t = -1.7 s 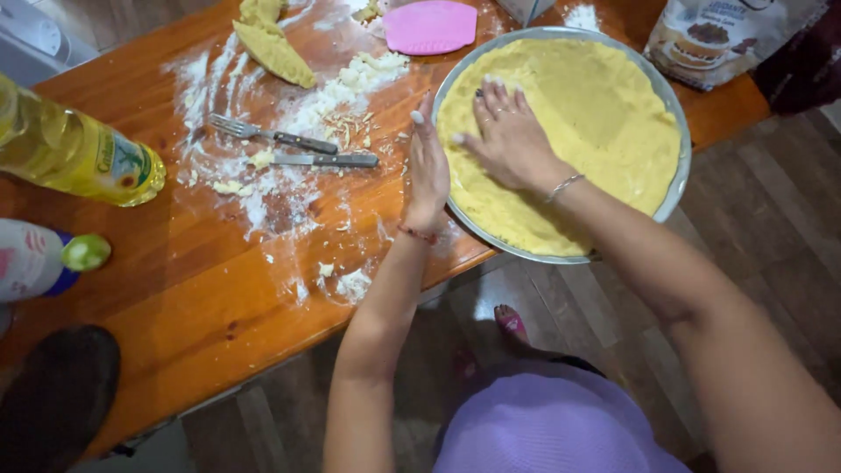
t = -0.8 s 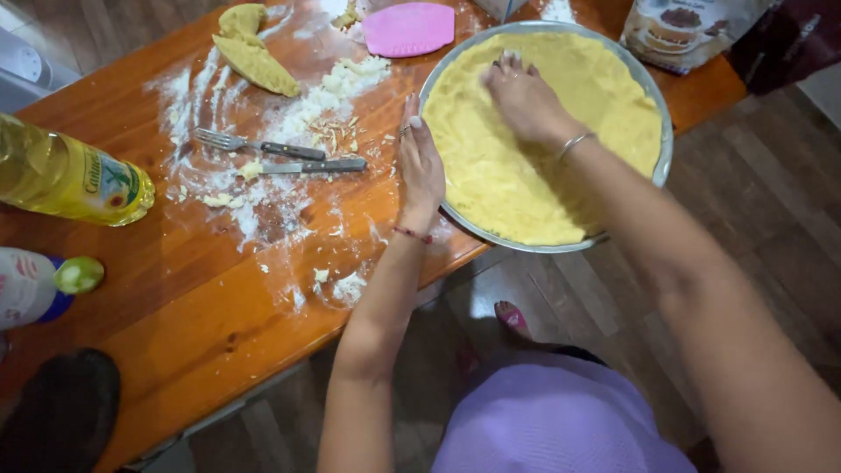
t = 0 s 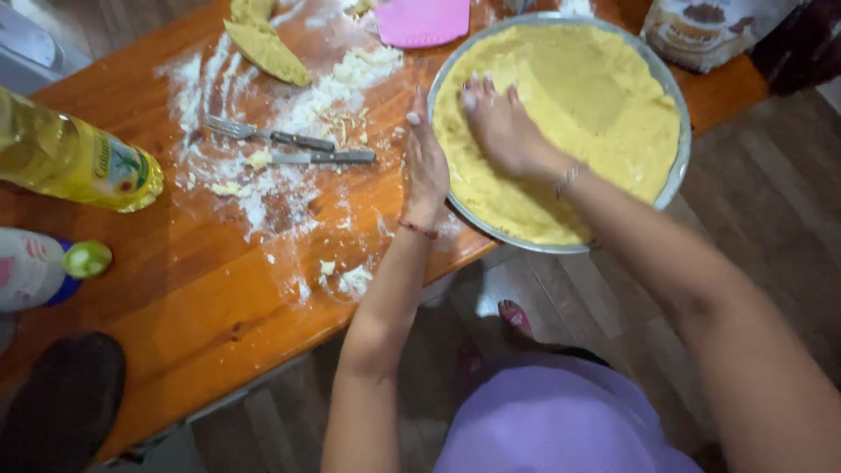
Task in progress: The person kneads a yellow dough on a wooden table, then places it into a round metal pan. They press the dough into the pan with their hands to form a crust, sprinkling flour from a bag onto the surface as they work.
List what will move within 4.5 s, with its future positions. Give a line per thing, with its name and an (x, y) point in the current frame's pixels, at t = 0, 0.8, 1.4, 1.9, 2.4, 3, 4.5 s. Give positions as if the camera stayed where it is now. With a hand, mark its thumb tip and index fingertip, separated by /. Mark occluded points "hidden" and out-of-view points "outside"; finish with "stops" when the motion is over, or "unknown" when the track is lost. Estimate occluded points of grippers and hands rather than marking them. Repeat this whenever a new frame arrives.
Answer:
round metal pan: (559, 133) (553, 131) (562, 129) (564, 130) (563, 127) (573, 125) (566, 143)
flattened yellow dough crust: (559, 134) (552, 132) (560, 133) (565, 131) (564, 127) (573, 126) (597, 131)
left hand: (410, 121)/(418, 89) (407, 119)/(411, 86) (446, 112)/(422, 84) (476, 233)/(478, 174) (471, 217)/(492, 176) (497, 234)/(518, 176) (573, 269)/(605, 226)
right hand: (464, 112)/(459, 87) (464, 150)/(451, 99) (486, 197)/(466, 139) (511, 254)/(502, 195) (523, 256)/(526, 205) (571, 256)/(589, 205) (690, 168)/(692, 152)

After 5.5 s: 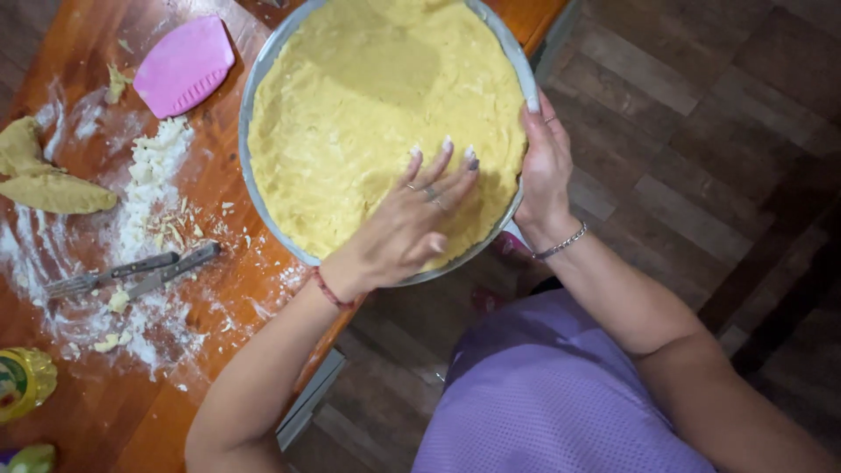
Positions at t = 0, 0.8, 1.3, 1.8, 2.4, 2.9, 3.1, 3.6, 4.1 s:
round metal pan: (389, 131) (383, 132) (376, 138) (375, 145) (371, 155) (358, 175) (355, 168) stops
flattened yellow dough crust: (386, 131) (380, 133) (376, 139) (376, 147) (370, 157) (359, 177) (356, 170) stops
left hand: (451, 245)/(481, 171) (500, 205)/(506, 146) (518, 176)/(502, 104) (523, 158)/(497, 84) (518, 161)/(476, 86) (503, 179)/(464, 108) (488, 163)/(468, 107) (493, 139)/(439, 78) (462, 104)/(422, 61)
right hand: (525, 106)/(519, 81) (523, 125)/(521, 97) (520, 143)/(516, 117) (510, 168)/(512, 137) (510, 134)/(490, 126) (482, 230)/(474, 204) (478, 236)/(474, 206) (489, 140)/(477, 115) (495, 144)/(477, 120)

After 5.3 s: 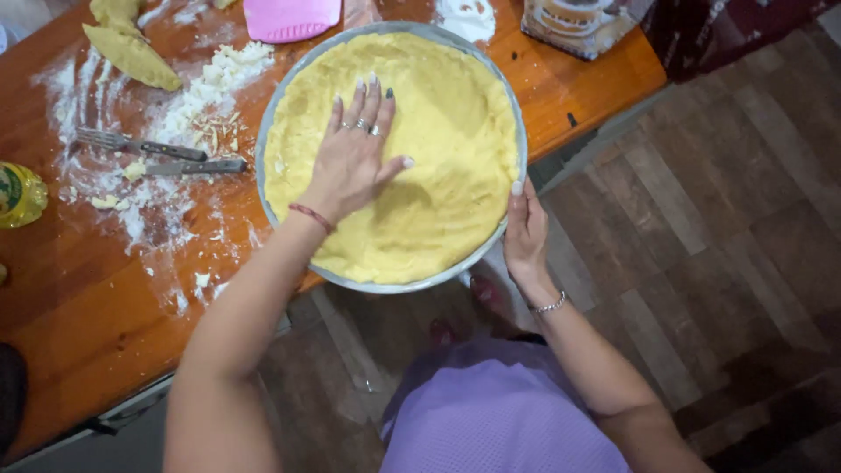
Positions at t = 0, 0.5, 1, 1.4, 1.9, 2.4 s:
left hand: (413, 152)/(393, 93) (442, 177)/(423, 115) (413, 142)/(427, 99) (458, 168)/(463, 124) (487, 185)/(474, 126) (469, 182)/(487, 134)

